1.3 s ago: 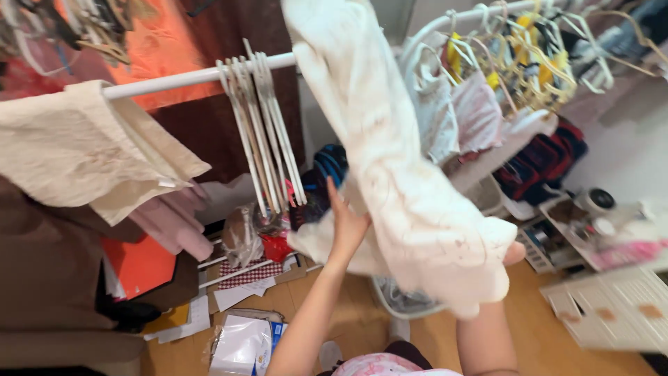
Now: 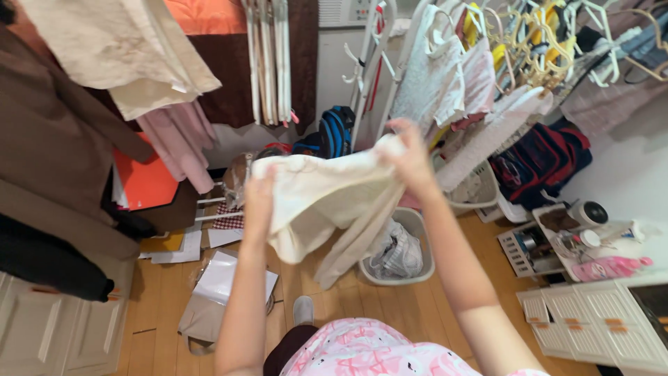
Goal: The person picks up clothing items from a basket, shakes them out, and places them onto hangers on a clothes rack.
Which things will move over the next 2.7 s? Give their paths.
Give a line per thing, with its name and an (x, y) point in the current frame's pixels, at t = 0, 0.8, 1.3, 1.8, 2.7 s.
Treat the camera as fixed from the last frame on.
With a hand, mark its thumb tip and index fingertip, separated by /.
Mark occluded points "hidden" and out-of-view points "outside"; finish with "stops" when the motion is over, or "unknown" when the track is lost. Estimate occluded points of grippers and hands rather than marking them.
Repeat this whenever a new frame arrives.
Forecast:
white long-sleeved shirt: (329, 198) (264, 185) (245, 141) (253, 149) (285, 142)
white plastic hanger: hidden hidden (266, 55) (215, 93) (224, 159)
left hand: (275, 169)/(285, 171) (234, 146)/(244, 135) (216, 96)/(216, 82) (239, 91)/(233, 81) (215, 145)/(216, 148)
right hand: (380, 152)/(388, 127) (282, 111)/(272, 102) (282, 61)/(282, 38) (252, 119)/(246, 105) (331, 79)/(337, 83)

